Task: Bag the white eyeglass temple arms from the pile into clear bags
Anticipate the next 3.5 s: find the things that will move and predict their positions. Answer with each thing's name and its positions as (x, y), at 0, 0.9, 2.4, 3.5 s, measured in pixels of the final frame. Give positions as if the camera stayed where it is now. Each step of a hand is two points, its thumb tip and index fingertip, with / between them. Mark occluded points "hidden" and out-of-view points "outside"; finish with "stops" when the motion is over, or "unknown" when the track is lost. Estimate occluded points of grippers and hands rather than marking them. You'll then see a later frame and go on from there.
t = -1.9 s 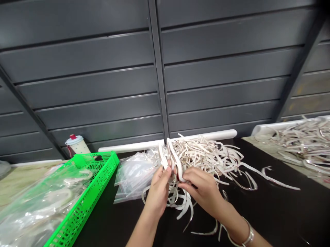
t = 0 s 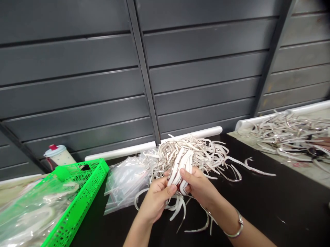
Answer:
bundle of white temple arms: (180, 169) (186, 188) (248, 173) (209, 170)
clear zip bag: hidden hidden (134, 182) (168, 176)
left hand: (179, 185)/(185, 187) (173, 176)/(187, 187) (136, 178)/(133, 175) (156, 174)/(157, 186)
right hand: (178, 169)/(172, 180) (180, 158)/(173, 157) (227, 164)/(229, 184) (176, 170)/(177, 175)

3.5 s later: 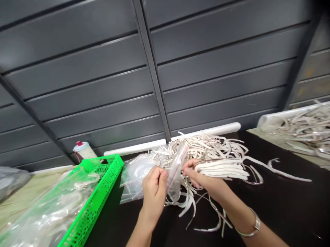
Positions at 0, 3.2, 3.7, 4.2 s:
bundle of white temple arms: (219, 169) (203, 189) (177, 211) (182, 199)
clear zip bag: (175, 173) (209, 199) (172, 204) (181, 197)
left hand: (164, 170)/(165, 182) (227, 235)/(226, 217) (225, 229)/(229, 232) (175, 180)/(177, 187)
right hand: (184, 168)/(185, 173) (174, 178)/(173, 179) (202, 211)/(196, 210) (180, 199)/(183, 205)

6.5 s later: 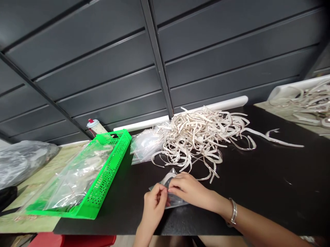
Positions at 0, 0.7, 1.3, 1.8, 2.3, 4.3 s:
bundle of white temple arms: (170, 183) (163, 188) (178, 190) (68, 170) hidden hidden
clear zip bag: (173, 195) (163, 184) (172, 187) (54, 168) (79, 175) hidden
left hand: (168, 190)/(168, 197) (143, 182)/(145, 180) (152, 189)/(163, 183) (39, 174)/(47, 168) (72, 172)/(54, 169) (166, 157)/(170, 160)
right hand: (169, 190)/(171, 195) (175, 182)/(173, 189) (180, 174)/(178, 178) (175, 178)/(174, 187) (170, 183)/(173, 193) (183, 139)/(185, 145)

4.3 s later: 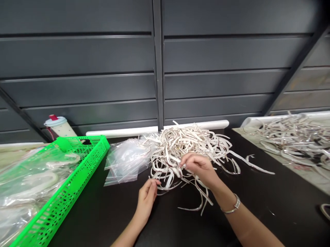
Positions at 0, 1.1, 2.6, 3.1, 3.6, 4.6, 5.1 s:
curved white temple arm: (161, 187) (170, 195) (169, 185) (170, 185) (170, 186) (171, 180) (168, 180)
long white temple arm: (251, 165) (251, 165) (251, 165) (251, 165) (251, 165) (251, 165) (232, 160)
left hand: (156, 181)/(160, 185) (172, 193)/(175, 195) (172, 184)/(175, 183) (173, 185)/(177, 184) (172, 185)/(177, 184) (169, 185)/(169, 177) (166, 182)/(168, 177)
right hand: (185, 164)/(186, 171) (185, 197)/(177, 199) (197, 136)/(194, 129) (217, 147)/(220, 136) (215, 124)/(215, 127) (236, 156)/(240, 152) (227, 159)/(230, 159)

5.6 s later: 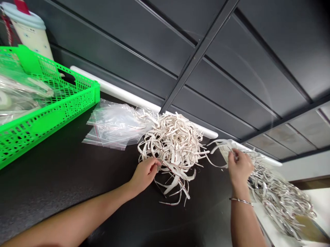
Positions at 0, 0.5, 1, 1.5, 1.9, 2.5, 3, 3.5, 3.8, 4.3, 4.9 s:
curved white temple arm: (161, 165) (161, 167) (157, 165) (155, 169) (154, 169) (142, 167) (147, 176) (150, 193) (155, 173) (144, 165) (149, 169)
long white temple arm: (221, 145) (178, 155) hidden hidden hidden hidden hidden hidden hidden hidden hidden
left hand: (155, 165)/(160, 167) (156, 171)/(162, 173) (155, 164)/(158, 166) (159, 164)/(159, 168) (159, 160)/(155, 164) (147, 158)/(143, 167) (152, 176)/(148, 187) (152, 201)/(151, 200) (155, 181)/(156, 171) (147, 165)/(141, 170) (150, 170)/(150, 172)
right hand: (229, 152)/(229, 149) (184, 150)/(180, 143) (173, 170)/(168, 162) (172, 171)/(165, 163) (164, 179)/(157, 172) (150, 186)/(156, 186) (154, 182)/(157, 184) (165, 176)/(163, 179) (173, 182)/(167, 181) (170, 190)/(165, 190) (174, 175)/(174, 174)

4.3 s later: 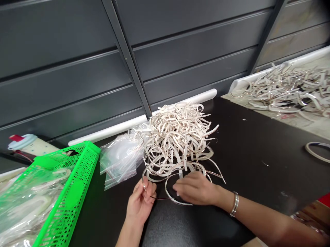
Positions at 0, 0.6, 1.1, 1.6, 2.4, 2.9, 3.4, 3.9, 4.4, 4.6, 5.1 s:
curved white temple arm: (144, 185) (148, 186) (148, 185) (149, 182) (141, 175) (134, 173) (143, 134) (149, 138) (140, 141) (131, 141) (136, 142)
curved white temple arm: hidden (191, 159) (196, 155) (171, 181) (139, 172) (132, 169) (142, 132) (148, 136) (138, 138) (129, 139) (134, 139)
curved white temple arm: hidden hidden hidden hidden hidden (170, 147) (176, 121) (170, 141) (151, 142) (140, 146) (156, 143)
left hand: (145, 183)/(146, 190) (149, 187)/(153, 187) (150, 188)/(153, 187) (161, 190)/(164, 189) (152, 183)/(156, 180) (147, 179)/(151, 179) (154, 139)/(158, 141) (158, 144)/(161, 149) (155, 145)/(156, 144) (140, 146)/(139, 144) (144, 144)/(148, 142)
right hand: (180, 189)/(178, 191) (188, 167)/(187, 166) (182, 158)/(183, 158) (175, 194)/(174, 185) (179, 153)/(174, 153) (171, 147)/(174, 151) (180, 120)/(177, 120) (178, 128)/(176, 126) (168, 127)/(171, 125) (174, 125)/(175, 130) (166, 137)/(160, 141)

